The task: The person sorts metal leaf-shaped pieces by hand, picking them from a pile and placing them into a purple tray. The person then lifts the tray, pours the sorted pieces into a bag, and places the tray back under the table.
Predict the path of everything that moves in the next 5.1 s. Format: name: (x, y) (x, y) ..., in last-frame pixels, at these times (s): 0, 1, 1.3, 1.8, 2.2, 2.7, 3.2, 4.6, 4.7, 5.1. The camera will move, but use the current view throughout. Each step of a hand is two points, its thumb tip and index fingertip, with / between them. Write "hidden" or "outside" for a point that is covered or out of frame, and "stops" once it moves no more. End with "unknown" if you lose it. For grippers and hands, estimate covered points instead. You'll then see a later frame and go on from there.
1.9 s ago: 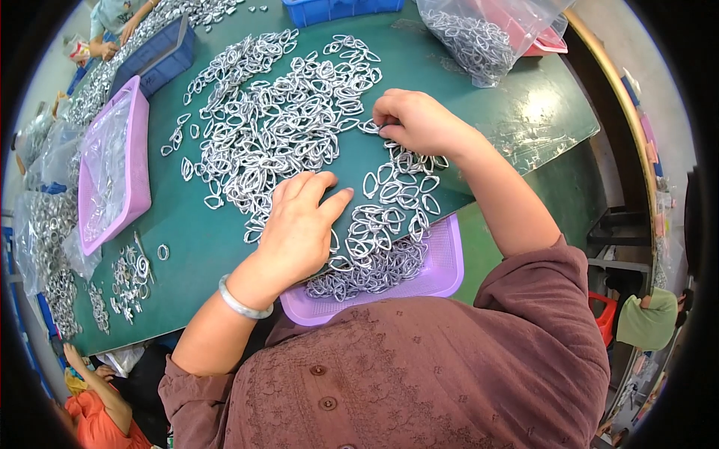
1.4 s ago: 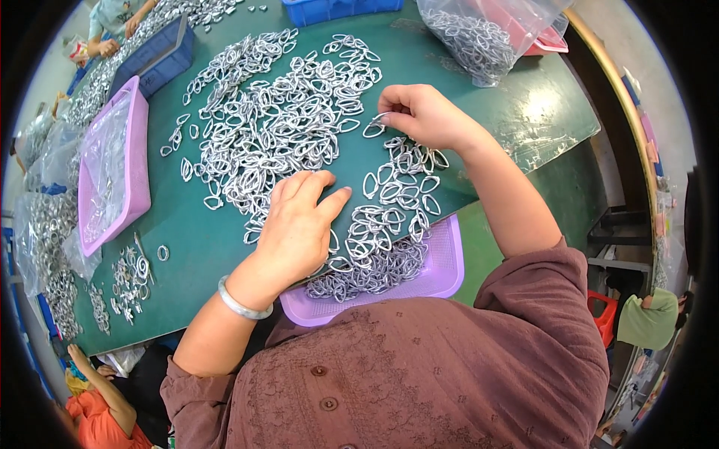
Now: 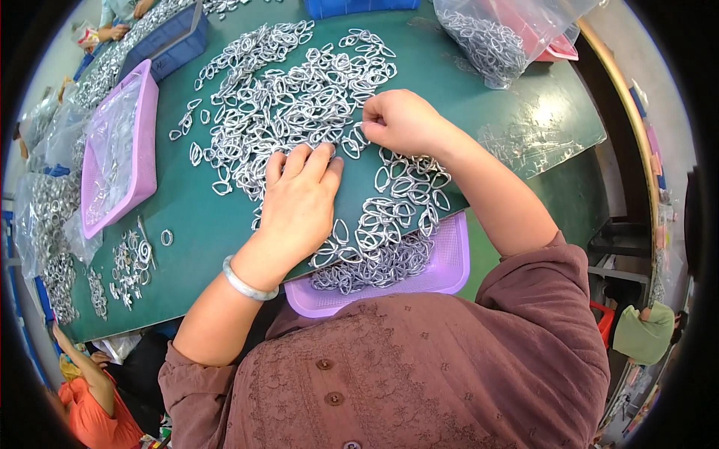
silver leaf-shaped metal loop: hidden hidden hidden (281, 225) (291, 232) (307, 238) (310, 238) hidden hidden hidden
silver leaf-shaped metal loop: hidden hidden hidden hidden hidden hidden hidden (281, 240) (282, 241) (299, 260)
left hand: (322, 187)/(338, 159) (334, 198)/(354, 178) (247, 223)/(264, 199) (270, 260)/(283, 236) (276, 267)/(291, 242) (286, 270)/(304, 245) (290, 269)/(307, 244) (280, 260)/(288, 237) (282, 261)/(289, 238) (265, 259)/(271, 242)
right hand: (362, 125)/(369, 124) (381, 169)/(363, 158) (382, 186)/(374, 175) (337, 233)/(309, 219) (340, 226)/(334, 217) (361, 208)/(355, 193) (368, 212)/(354, 199) (307, 205)/(306, 192) (297, 202)/(300, 190) (337, 204)/(338, 199)

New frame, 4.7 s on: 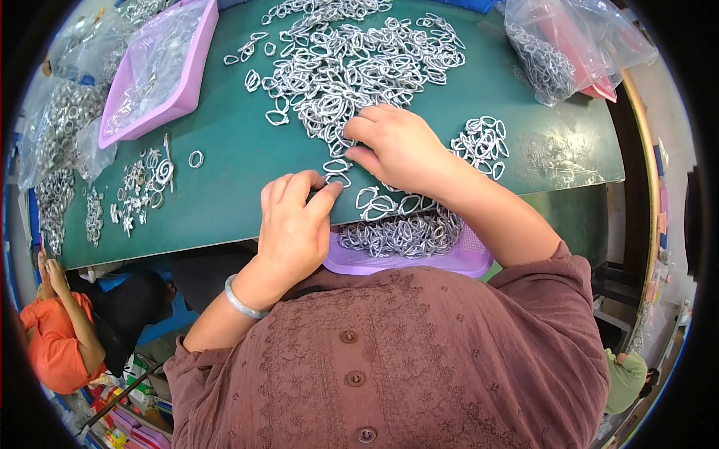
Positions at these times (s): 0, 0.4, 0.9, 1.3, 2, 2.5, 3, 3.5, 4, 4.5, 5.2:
silver leaf-shaped metal loop: hidden hidden hidden hidden hidden (330, 140) (330, 140) (321, 137) (311, 133) (322, 140) (331, 138)
silver leaf-shaped metal loop: (338, 181) (355, 202) (355, 202) (355, 202) (355, 202) (355, 202) (355, 202) (355, 202) hidden hidden hidden
silver leaf-shaped metal loop: (336, 166) (336, 166) (343, 167) (349, 190) (349, 190) (349, 190) (349, 190) (349, 190) hidden hidden hidden
left hand: (321, 207)/(337, 184) (306, 200)/(319, 183) (321, 193)/(339, 171) (322, 184)/(339, 159) (328, 184)/(349, 169) (322, 165)/(334, 148) (310, 161)/(311, 146) (317, 143)/(312, 145) (296, 123)/(303, 138) (306, 127)/(313, 144) (316, 127)/(317, 153)
right hand: (352, 151)/(357, 141) (391, 162)/(394, 158) (378, 167)/(365, 154) (387, 166)/(380, 161) (380, 147)/(376, 139) (387, 158)/(388, 158) (362, 154)/(350, 141) (362, 152)/(357, 145) (337, 146)/(330, 128) (330, 152)/(325, 140) (335, 142)/(329, 155)

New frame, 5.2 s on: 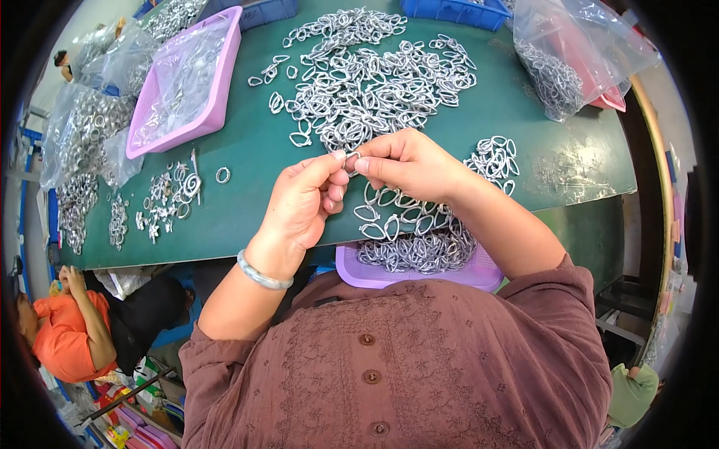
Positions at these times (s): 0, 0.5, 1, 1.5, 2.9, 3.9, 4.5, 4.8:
silver leaf-shaped metal loop: (351, 161) (355, 155) (355, 157) (352, 163) (324, 176) (341, 187) (340, 188) (347, 188)
silver leaf-shaped metal loop: hidden hidden hidden hidden hidden (361, 171) (367, 178) (368, 185)
left hand: (336, 149)/(338, 174) (344, 152)/(347, 164) (347, 164)/(342, 166) (345, 167)/(339, 164) (323, 181)/(325, 171) (335, 193)/(335, 184) (341, 195)/(336, 186) (343, 197)/(341, 190)
right hand: (354, 164)/(349, 176) (358, 157)/(349, 164) (360, 160)/(351, 160) (362, 164)/(351, 162) (340, 152)/(337, 140) (370, 172)/(368, 161) (369, 184)/(369, 175) (369, 186)/(368, 176)

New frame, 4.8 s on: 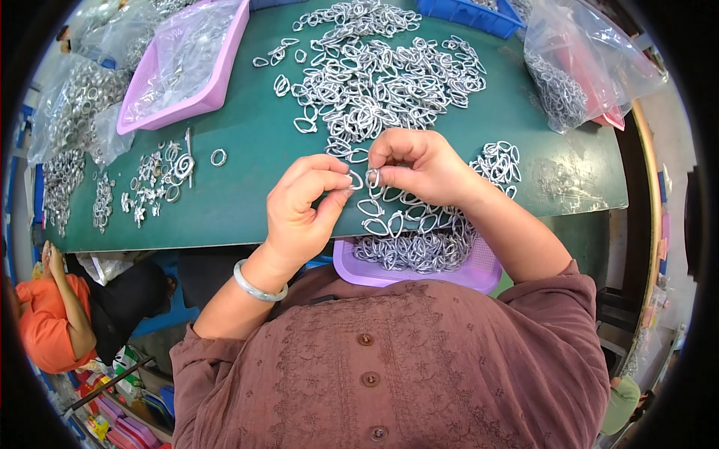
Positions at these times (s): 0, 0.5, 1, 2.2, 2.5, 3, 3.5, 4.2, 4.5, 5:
left hand: (346, 189)/(346, 181) (345, 187)/(343, 178) (343, 186)/(343, 178) (335, 172)/(336, 157) (331, 179)/(337, 169) (325, 174)/(327, 149) (333, 188)/(344, 166) (337, 191)/(354, 172) (335, 179)/(355, 152) (338, 172)/(352, 152)
right hand: (374, 179)/(374, 169) (373, 181)/(376, 174) (373, 181)/(379, 173) (430, 14)/(431, 18) (397, 160)/(388, 149) (390, 181)/(386, 177) (378, 183)/(365, 171) (389, 171)/(384, 158) (385, 164)/(375, 150) (404, 166)/(400, 158)

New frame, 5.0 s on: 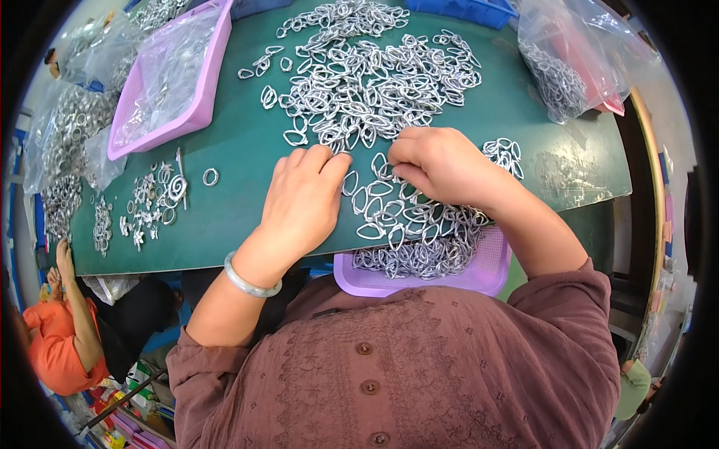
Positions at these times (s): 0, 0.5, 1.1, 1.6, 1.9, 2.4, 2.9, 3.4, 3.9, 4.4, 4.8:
left hand: (333, 183)/(346, 162) (330, 188)/(353, 164) (338, 180)/(354, 158) (326, 190)/(347, 162) (323, 185)/(337, 161) (322, 185)/(337, 157) (326, 192)/(337, 181) (329, 198)/(338, 190) (335, 198)/(343, 181) (334, 190)/(336, 169) (336, 168)/(328, 158)
right hand: (400, 172)/(396, 164) (388, 171)/(387, 161) (399, 184)/(390, 175) (391, 171)/(383, 155) (395, 169)/(397, 162) (403, 179)/(400, 169) (388, 178)/(391, 173) (363, 163)/(367, 159) (373, 154)/(379, 155) (385, 178)/(389, 173) (381, 167)/(382, 161)

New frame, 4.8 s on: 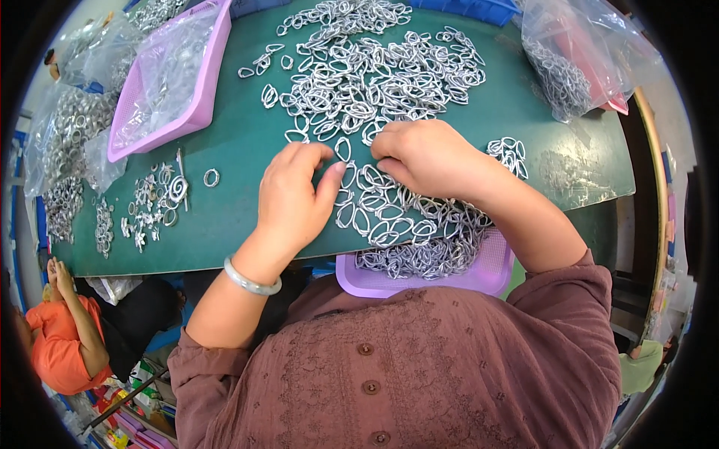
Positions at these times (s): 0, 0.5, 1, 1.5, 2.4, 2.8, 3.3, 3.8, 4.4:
silver leaf-shaped metal loop: (343, 149) (343, 153) (340, 166) hidden hidden hidden hidden hidden hidden
left hand: (338, 168)/(330, 158) (340, 161)/(332, 156) (338, 172)/(328, 166) (344, 161)/(360, 141) (357, 148)/(377, 134) (365, 157)/(367, 146) (355, 161)/(358, 142) (358, 182)/(370, 168) (362, 170)/(390, 159)
right hand: (384, 167)/(385, 160) (392, 168)/(377, 151) (396, 170)/(384, 157) (402, 161)/(394, 151) (416, 156)/(406, 144) (406, 157)/(406, 151) (412, 174)/(409, 169) (419, 170)/(405, 158) (430, 181)/(413, 171)

